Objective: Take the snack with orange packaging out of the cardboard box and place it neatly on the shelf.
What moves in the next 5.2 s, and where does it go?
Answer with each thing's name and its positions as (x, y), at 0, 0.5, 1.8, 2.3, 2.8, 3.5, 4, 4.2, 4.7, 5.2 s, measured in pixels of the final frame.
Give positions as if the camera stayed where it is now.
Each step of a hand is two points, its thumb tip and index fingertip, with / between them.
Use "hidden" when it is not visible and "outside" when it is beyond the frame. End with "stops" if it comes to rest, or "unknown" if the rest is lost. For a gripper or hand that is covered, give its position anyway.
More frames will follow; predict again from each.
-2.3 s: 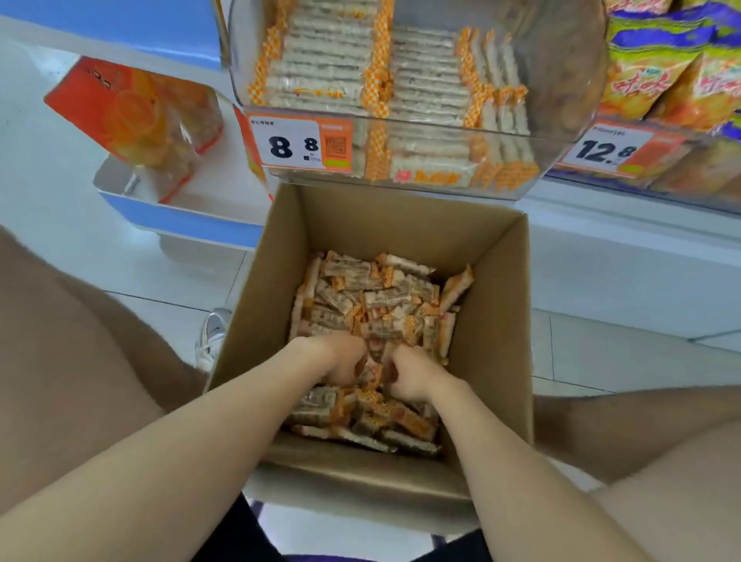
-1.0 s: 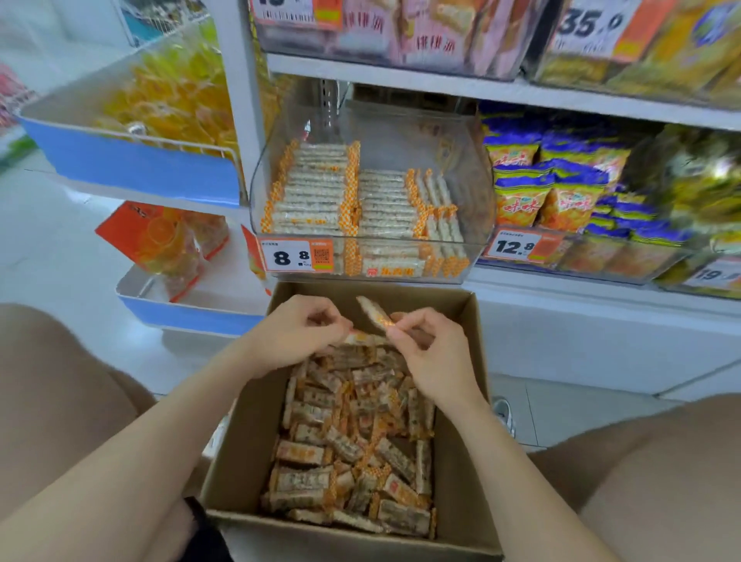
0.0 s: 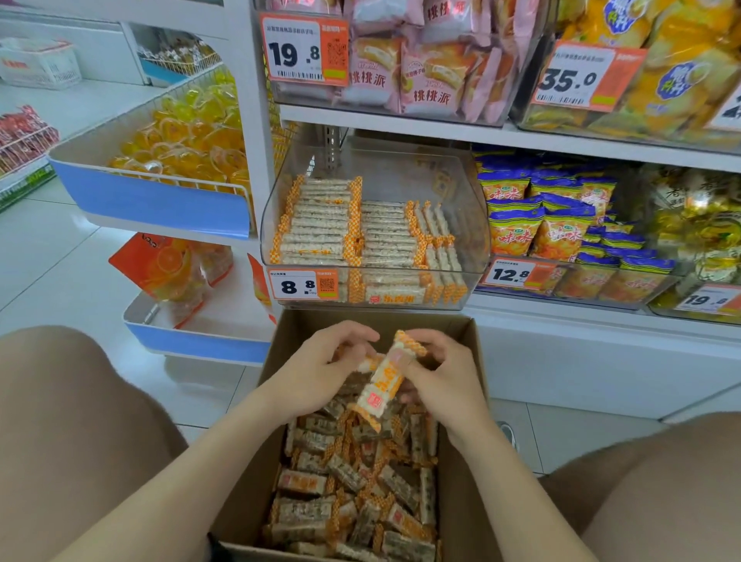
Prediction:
orange-checkered rice snack bar: (387, 380) (397, 345) (385, 197) (381, 199) (379, 200) (388, 200) stops
orange-checkered rice snack bar: (368, 363) (369, 348) (386, 186) (381, 189) (380, 187) (388, 188) stops
orange-checkered rice snack bar: hidden hidden hidden hidden hidden hidden (374, 396) (374, 396) (379, 404) (373, 378)
left hand: (364, 348)/(379, 335) (359, 363)/(385, 326) (370, 215)/(353, 185) (367, 213)/(346, 184) (367, 210)/(349, 187) (355, 385)/(354, 388) (345, 390)/(348, 364) (344, 396)/(347, 368) (346, 389)/(346, 376) (338, 378)/(355, 380)
right hand: (395, 349)/(402, 334) (418, 338)/(421, 339) (397, 194)/(395, 180) (394, 193)/(390, 181) (401, 193)/(396, 178) (407, 377)/(414, 391) (398, 419)/(394, 407) (397, 426)/(388, 405) (397, 391)/(393, 396) (393, 373)/(389, 374)

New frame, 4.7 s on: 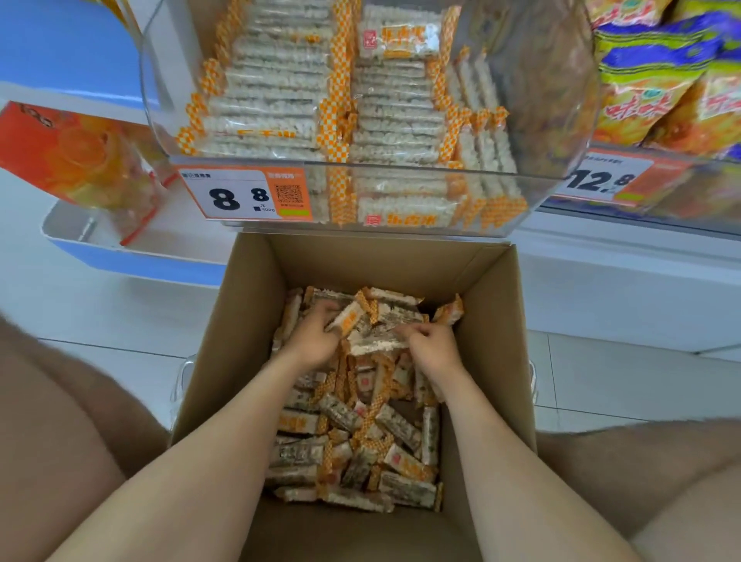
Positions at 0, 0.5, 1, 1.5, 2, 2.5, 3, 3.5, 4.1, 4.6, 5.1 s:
orange-checkered rice snack bar: (377, 343) (369, 321) (365, 304) (417, 53) (405, 70) (388, 71) (393, 60) (401, 58) stops
orange-checkered rice snack bar: (348, 316) (338, 325) (362, 282) (423, 21) (404, 52) (387, 51) (395, 38) (401, 35) stops
left hand: (337, 324)/(338, 308) (323, 323)/(346, 324) (356, 327)/(375, 282) (325, 79)/outside (361, 66)/(349, 13) (362, 66)/(341, 3) (369, 61)/(352, 9) (347, 307)/(335, 306) (326, 360)/(322, 350) (351, 376)/(357, 340) (358, 339)/(340, 326)
right hand: (400, 329)/(395, 334) (397, 317)/(392, 318) (400, 316)/(378, 288) (447, 56)/outside (445, 53)/(431, 16) (430, 65)/(415, 21) (424, 41)/outside (383, 283)/(376, 292) (406, 351)/(416, 360) (405, 356)/(394, 315) (393, 321)/(395, 303)

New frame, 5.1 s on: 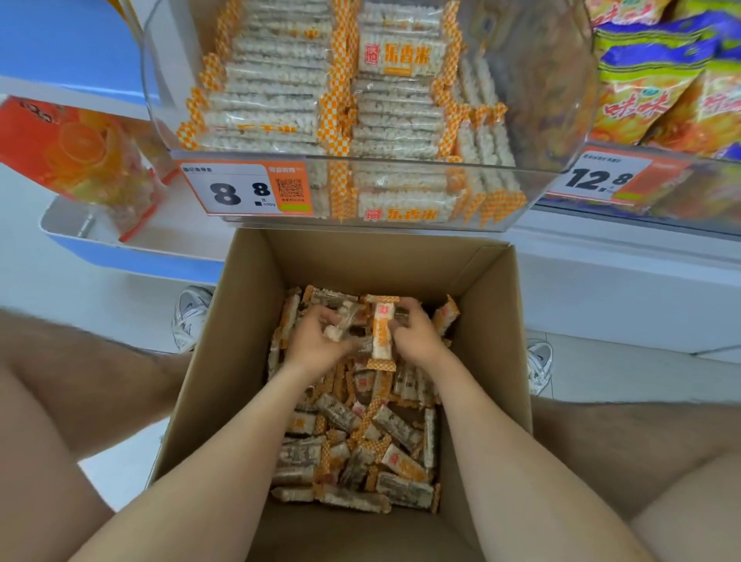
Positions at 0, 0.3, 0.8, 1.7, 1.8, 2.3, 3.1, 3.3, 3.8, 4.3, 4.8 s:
orange-checkered rice snack bar: (382, 331) (404, 329) (376, 304) (406, 61) (427, 47) (394, 86) (401, 79) stops
orange-checkered rice snack bar: (343, 321) (347, 315) (339, 295) (421, 39) (439, 27) (395, 64) (402, 57) stops
left hand: (357, 337)/(339, 324) (334, 320)/(336, 327) (332, 255)/(351, 297) (374, 22)/outside (359, 46)/outside (373, 110)/(347, 27) (376, 89)/(374, 39) (402, 95)/(393, 117) (378, 328)/(380, 321) (365, 357)/(369, 318) (377, 367)/(370, 354)
right hand: (392, 319)/(394, 301) (408, 304)/(400, 290) (380, 302)/(372, 289) (438, 65)/outside (468, 54)/outside (441, 72)/(414, 44) (449, 78)/(462, 30) (450, 133)/(442, 154) (465, 320)/(464, 328) (384, 374)/(397, 367) (407, 346)/(415, 327)

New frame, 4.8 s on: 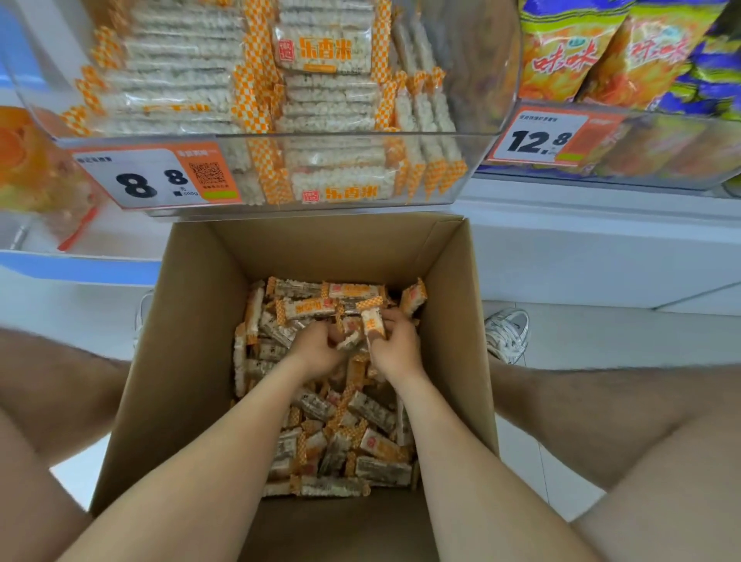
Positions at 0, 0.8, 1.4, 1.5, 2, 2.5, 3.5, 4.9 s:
orange-checkered rice snack bar: (373, 326) (341, 293) (313, 204) (324, 140) (375, 46) (328, 77) (336, 83) (336, 83)
orange-checkered rice snack bar: (347, 338) (321, 318) (336, 239) (331, 115) (375, 15) (325, 53) (332, 53) (332, 53)
left hand: (347, 354)/(339, 342) (330, 340)/(315, 271) (331, 269)/(328, 138) (321, 172)/(322, 23) (296, 73)/outside (285, 99)/(250, 26) (299, 188)/(289, 212) (303, 344)/(303, 325)
right hand: (374, 330)/(382, 310) (349, 297)/(363, 279) (335, 200)/(298, 157) (347, 132)/(316, 71) (404, 47)/outside (372, 71)/(342, 24) (336, 152)/(348, 183) (370, 322)/(366, 306)

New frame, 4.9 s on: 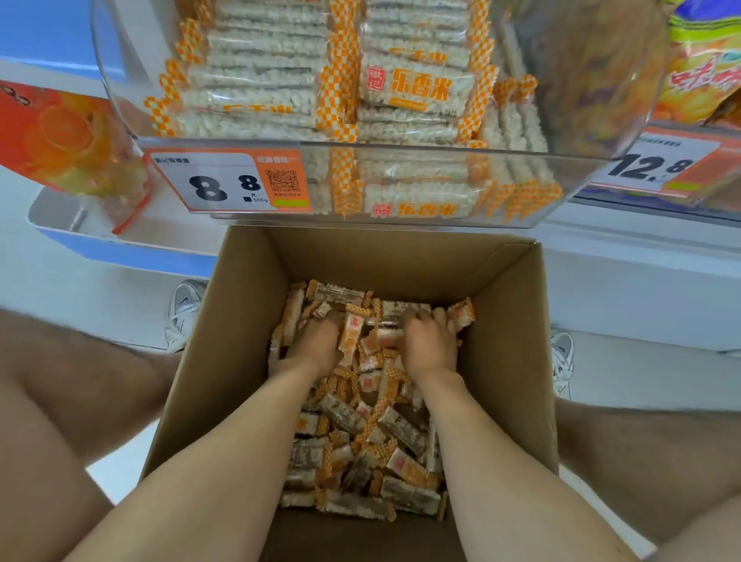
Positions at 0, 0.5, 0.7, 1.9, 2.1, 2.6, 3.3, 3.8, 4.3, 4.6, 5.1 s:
orange-checkered rice snack bar: (389, 336) (390, 316) (394, 313) (416, 26) (439, 79) (397, 116) (394, 123) (404, 119) stops
orange-checkered rice snack bar: (351, 336) (367, 334) (376, 329) outside (461, 49) (400, 90) (396, 96) (410, 87) stops
left hand: (339, 352)/(340, 333) (366, 344)/(358, 322) (376, 342)/(369, 312) outside (338, 117)/(346, 67) (320, 139)/(351, 96) (311, 127)/(351, 50) (388, 288)/(382, 294) (337, 350)/(347, 349) (317, 359)/(317, 333) (336, 369)/(317, 347)
right hand: (411, 337)/(407, 320) (390, 329)/(404, 314) (389, 335)/(404, 315) (452, 52)/outside (486, 95)/outside (418, 106)/(418, 48) (414, 103)/(411, 88) (490, 241)/(434, 257) (412, 373)/(415, 368) (400, 382)/(397, 349) (376, 363)/(390, 338)

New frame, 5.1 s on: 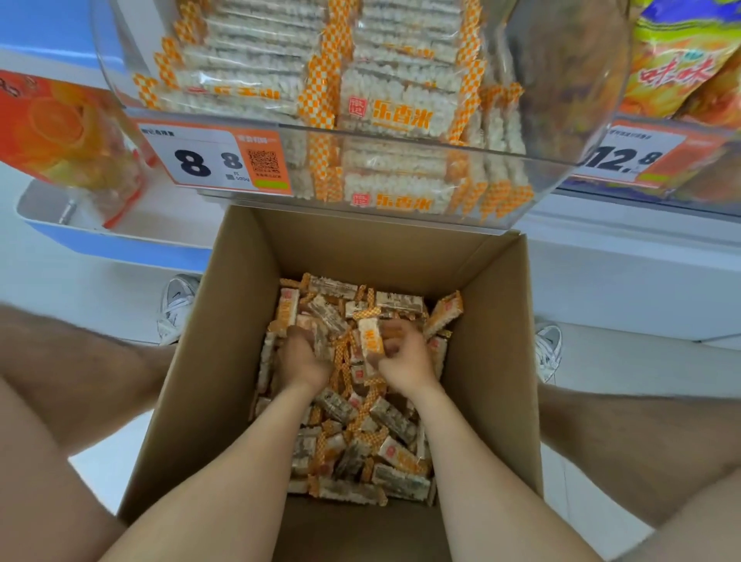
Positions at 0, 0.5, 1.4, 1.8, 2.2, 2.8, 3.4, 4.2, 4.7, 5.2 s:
orange-checkered rice snack bar: (370, 341) (400, 315) (380, 269) (389, 230) (382, 173) (406, 140) (394, 154) (389, 148) stops
orange-checkered rice snack bar: (314, 337) (346, 329) (350, 293) (368, 295) (381, 196) (411, 118) (400, 131) (393, 126) stops
orange-checkered rice snack bar: hidden hidden hidden hidden hidden hidden hidden (336, 408) (336, 408) (344, 388)
left hand: (330, 360)/(311, 338) (345, 336)/(348, 326) (375, 336)/(376, 287) (376, 320)/(405, 268) (418, 138)/(389, 60) (320, 152)/(355, 34) (330, 163)/(365, 50) (328, 317)/(334, 310) (317, 394)/(335, 380) (334, 388)/(340, 376)
right hand: (369, 353)/(382, 328) (407, 312)/(421, 300) (394, 326)/(408, 286) (416, 296)/(428, 219) (410, 198)/(450, 169) (442, 123)/(416, 64) (433, 123)/(466, 70) (402, 340)/(398, 342) (399, 397)/(396, 386) (393, 359)/(388, 337)

